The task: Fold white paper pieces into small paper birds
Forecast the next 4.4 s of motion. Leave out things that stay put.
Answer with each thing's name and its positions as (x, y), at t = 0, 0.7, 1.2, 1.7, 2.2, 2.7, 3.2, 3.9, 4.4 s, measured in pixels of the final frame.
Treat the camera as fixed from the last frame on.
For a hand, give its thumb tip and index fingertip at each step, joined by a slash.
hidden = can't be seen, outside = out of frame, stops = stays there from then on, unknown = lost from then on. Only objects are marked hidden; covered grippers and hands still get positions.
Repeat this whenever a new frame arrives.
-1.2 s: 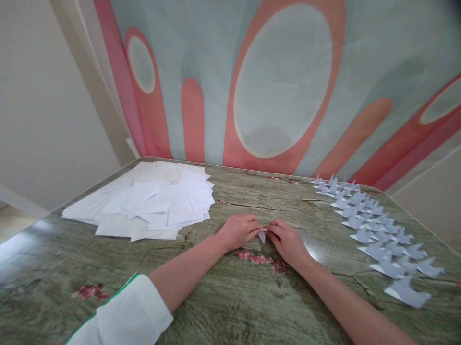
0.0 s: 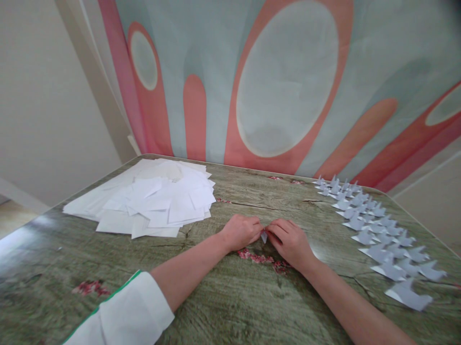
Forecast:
left hand: (263, 234)/(258, 232) (261, 233)/(257, 234) (261, 235)/(258, 236) (261, 241)/(266, 237) (257, 253)/(268, 242) (259, 247)/(268, 236) (260, 245)/(266, 241) (259, 247)/(266, 244) (258, 250)/(260, 249)
right hand: (269, 233)/(266, 232) (269, 235)/(267, 236) (278, 238)/(265, 233) (275, 234)/(265, 234) (274, 232)/(265, 233) (273, 231)/(266, 233) (274, 238)/(269, 237) (271, 243)/(266, 238) (270, 244)/(264, 237)

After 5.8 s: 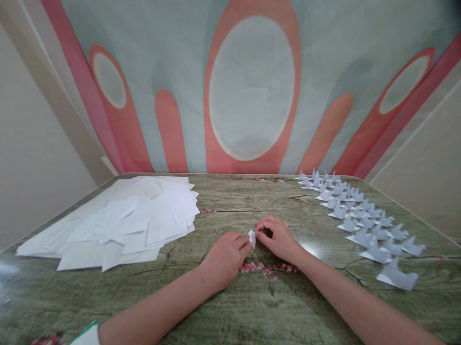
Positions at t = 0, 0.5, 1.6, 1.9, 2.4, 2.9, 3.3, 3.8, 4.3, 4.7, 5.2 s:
left hand: (245, 255)/(256, 246) (245, 255)/(255, 246) (240, 250)/(251, 241) (243, 252)/(252, 241) (241, 254)/(252, 245) (234, 248)/(249, 239) (247, 244)/(248, 237) (252, 255)/(255, 246) (250, 253)/(256, 244) (250, 252)/(256, 243) (248, 248)/(251, 237)
right hand: (258, 231)/(256, 234) (253, 238)/(247, 235) (252, 242)/(245, 238) (254, 242)/(247, 237) (251, 250)/(247, 240) (254, 243)/(248, 240) (255, 237)/(250, 239) (255, 235)/(255, 240) (255, 232)/(257, 235) (256, 232)/(254, 231) (258, 242)/(251, 237)

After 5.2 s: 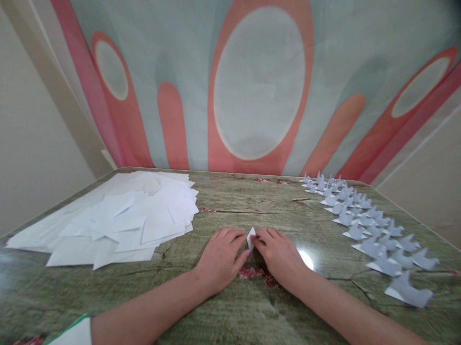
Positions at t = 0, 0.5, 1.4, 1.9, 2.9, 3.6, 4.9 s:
left hand: (248, 253)/(252, 241) (249, 257)/(253, 243) (249, 256)/(253, 240) (249, 254)/(253, 239) (252, 261)/(258, 239) (254, 266)/(259, 242) (249, 256)/(253, 241)

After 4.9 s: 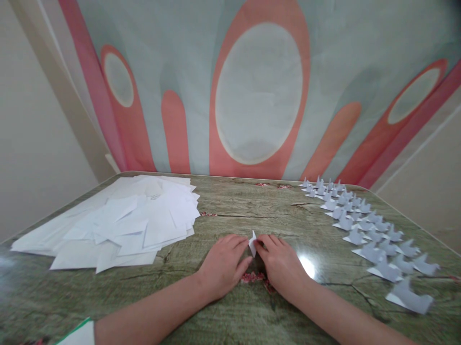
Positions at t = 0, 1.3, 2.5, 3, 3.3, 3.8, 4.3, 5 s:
left hand: (250, 260)/(254, 245) (252, 261)/(260, 247) (250, 247)/(256, 244) (253, 242)/(255, 244) (252, 236)/(256, 231) (251, 237)/(253, 227) (251, 244)/(252, 243) (249, 250)/(253, 244)
right hand: (262, 253)/(254, 246) (264, 248)/(257, 249) (256, 256)/(250, 255) (258, 253)/(253, 252) (259, 252)/(254, 251) (269, 237)/(260, 239) (266, 245)/(255, 243) (263, 249)/(249, 239)

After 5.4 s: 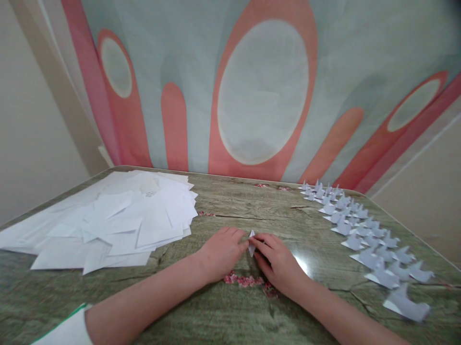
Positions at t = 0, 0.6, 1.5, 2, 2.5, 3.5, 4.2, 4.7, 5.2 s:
left hand: (242, 253)/(248, 246) (245, 251)/(253, 240) (248, 252)/(252, 247) (249, 247)/(249, 244) (252, 238)/(250, 222) (251, 235)/(248, 235) (253, 237)/(252, 235) (253, 237)/(250, 237) (252, 230)/(251, 232)
right hand: (259, 254)/(247, 242) (261, 255)/(247, 246) (255, 246)/(258, 242) (254, 245)/(257, 249) (255, 238)/(257, 244) (250, 240)/(253, 248) stops

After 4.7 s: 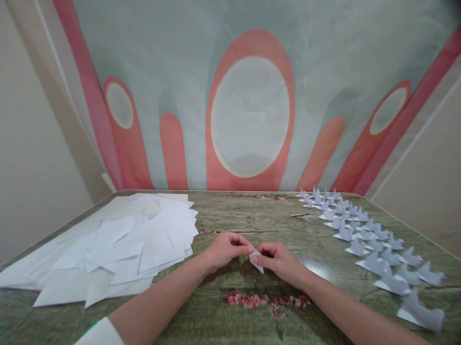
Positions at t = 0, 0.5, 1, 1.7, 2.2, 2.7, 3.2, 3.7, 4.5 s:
small folded white paper: (256, 258) (256, 255) (254, 254) (254, 254) (254, 246) (250, 243) (251, 242) (252, 252) (253, 254)
left hand: (254, 251)/(252, 252) (253, 244)/(253, 247) (255, 249)/(254, 237) (252, 243)/(250, 227) (258, 250)/(256, 245) (252, 240)/(250, 247) (253, 242)/(252, 246) (257, 247)/(256, 255) (258, 248)/(258, 252)
right hand: (252, 258)/(258, 267) (253, 255)/(257, 264) (251, 253)/(257, 263) (251, 254)/(258, 263) (254, 249)/(255, 256) (251, 254)/(258, 265) (251, 253)/(258, 264) (260, 241)/(253, 238) (258, 246)/(253, 240)

